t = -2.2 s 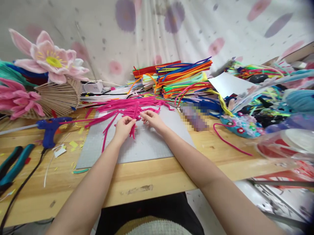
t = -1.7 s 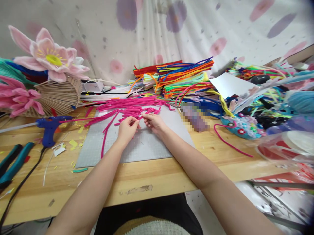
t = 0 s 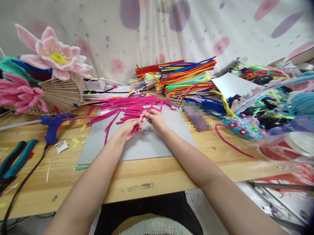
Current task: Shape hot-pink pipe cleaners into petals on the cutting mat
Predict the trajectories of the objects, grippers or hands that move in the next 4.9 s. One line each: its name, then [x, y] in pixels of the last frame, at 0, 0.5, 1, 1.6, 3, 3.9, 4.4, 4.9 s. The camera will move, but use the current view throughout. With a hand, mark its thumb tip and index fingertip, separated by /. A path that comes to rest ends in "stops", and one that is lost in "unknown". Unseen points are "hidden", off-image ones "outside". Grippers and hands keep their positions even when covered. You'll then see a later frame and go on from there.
hot-pink pipe cleaner petal bundle: [139, 123] [140, 121] [139, 124] [141, 115] [141, 116] [136, 124] [133, 124] [138, 126]
left hand: [142, 118]/[143, 121] [140, 115]/[145, 121] [140, 119]/[142, 121] [141, 119]/[141, 121] [141, 121]/[140, 123] [138, 117]/[137, 117] [133, 114]/[133, 114] [130, 110]/[132, 106]
right hand: [143, 111]/[148, 117] [144, 112]/[148, 116] [141, 116]/[143, 117] [141, 115]/[145, 116] [141, 118]/[144, 119] [141, 109]/[144, 112] [133, 122]/[134, 124] [135, 124]/[139, 127]

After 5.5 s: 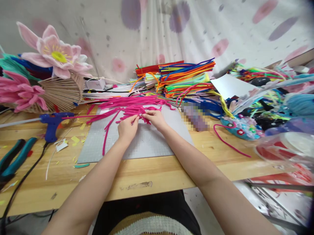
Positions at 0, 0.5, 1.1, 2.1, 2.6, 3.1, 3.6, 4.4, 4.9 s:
hot-pink pipe cleaner petal bundle: [143, 117] [145, 116] [143, 120] [153, 123] stops
thin metal wire: hidden hidden [67, 162] [79, 126] [114, 132] [110, 132] [110, 131] [119, 126] [114, 138]
left hand: [138, 118]/[138, 115] [146, 122]/[145, 114] [141, 118]/[138, 122] [85, 124]/[84, 128] [125, 124]/[122, 126] [119, 135]/[115, 136] [120, 134]/[116, 136] [130, 121]/[125, 124] [125, 118]/[124, 118]
right hand: [142, 115]/[141, 117] [144, 113]/[143, 116] [141, 122]/[144, 125] [144, 111]/[144, 111] [129, 104]/[131, 107] [141, 110]/[143, 112] [148, 109]/[147, 111] [129, 115]/[132, 115] [123, 118]/[121, 120]

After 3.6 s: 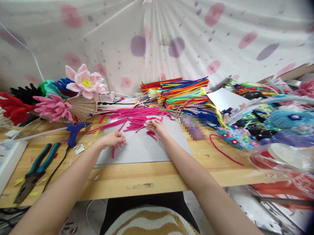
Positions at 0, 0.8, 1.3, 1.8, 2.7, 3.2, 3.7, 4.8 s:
hot-pink pipe cleaner petal bundle: [151, 134] [151, 134] [151, 134] [151, 134] [151, 134] [151, 134] [155, 134] [143, 132]
thin metal wire: [122, 139] [129, 135] [125, 144] [119, 131] [90, 136] hidden hidden hidden
left hand: [128, 141]/[125, 142] [136, 131]/[133, 133] [132, 127]/[131, 128] [122, 134]/[122, 134] [98, 140]/[100, 142] unknown
right hand: [151, 120]/[151, 122] [136, 125]/[138, 125] [131, 128]/[129, 129] [120, 127]/[120, 125] [110, 131]/[113, 129] [153, 126]/[154, 126] [155, 130]/[153, 128] [143, 132]/[143, 134]

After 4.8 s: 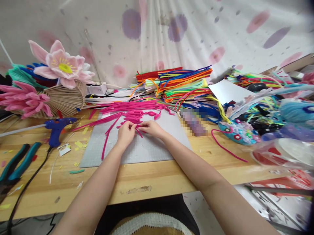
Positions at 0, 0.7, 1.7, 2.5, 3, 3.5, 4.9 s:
hot-pink pipe cleaner petal bundle: [138, 129] [138, 128] [138, 124] [137, 124] [133, 123] [135, 122] [144, 122]
left hand: [137, 125]/[135, 128] [135, 122]/[133, 127] [138, 119]/[136, 121] [134, 116]/[135, 119] [131, 115]/[131, 119] [132, 114]/[135, 118] [142, 122]/[143, 122]
right hand: [138, 129]/[139, 131] [135, 126]/[136, 130] [138, 123]/[140, 129] [134, 122]/[134, 127] [133, 125]/[133, 130] [133, 123]/[135, 129] [141, 118]/[146, 122]

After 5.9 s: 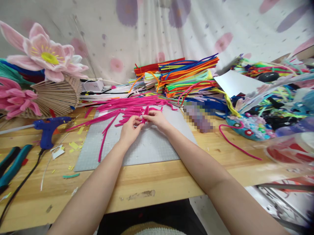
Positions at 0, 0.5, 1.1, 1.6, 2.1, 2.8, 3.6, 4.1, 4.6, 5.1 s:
hot-pink pipe cleaner petal bundle: [144, 116] [145, 117] [143, 118] [146, 115] [144, 115] [143, 118] [141, 117] [138, 117] [136, 117] [141, 116]
left hand: [145, 125]/[142, 120] [144, 122]/[143, 122] [142, 118]/[140, 123] [137, 116]/[136, 115] [143, 119]/[144, 119] [146, 124]/[144, 123] [143, 122]/[142, 121] [142, 120]/[141, 119] [140, 120]/[138, 119] [143, 121]/[138, 113]
right hand: [140, 116]/[147, 119] [142, 117]/[146, 119] [139, 120]/[142, 122] [141, 114]/[145, 115] [140, 118]/[143, 118] [140, 118]/[145, 120] [140, 123]/[139, 123] [140, 121]/[141, 121] [137, 119]/[141, 120] [139, 120]/[142, 118]

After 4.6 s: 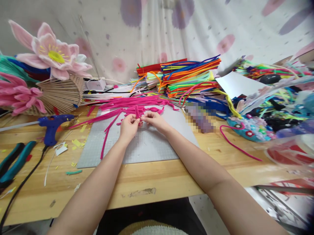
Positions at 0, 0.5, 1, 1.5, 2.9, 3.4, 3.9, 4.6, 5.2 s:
hot-pink pipe cleaner petal bundle: [138, 116] [143, 115] stops
left hand: [142, 119]/[140, 118] [145, 120]/[140, 112] [145, 121]/[138, 114] [144, 121]/[138, 112] [142, 118]/[141, 121] [137, 115]/[139, 117] [143, 119]/[143, 119] [144, 123]/[142, 122] [144, 122]/[144, 124]

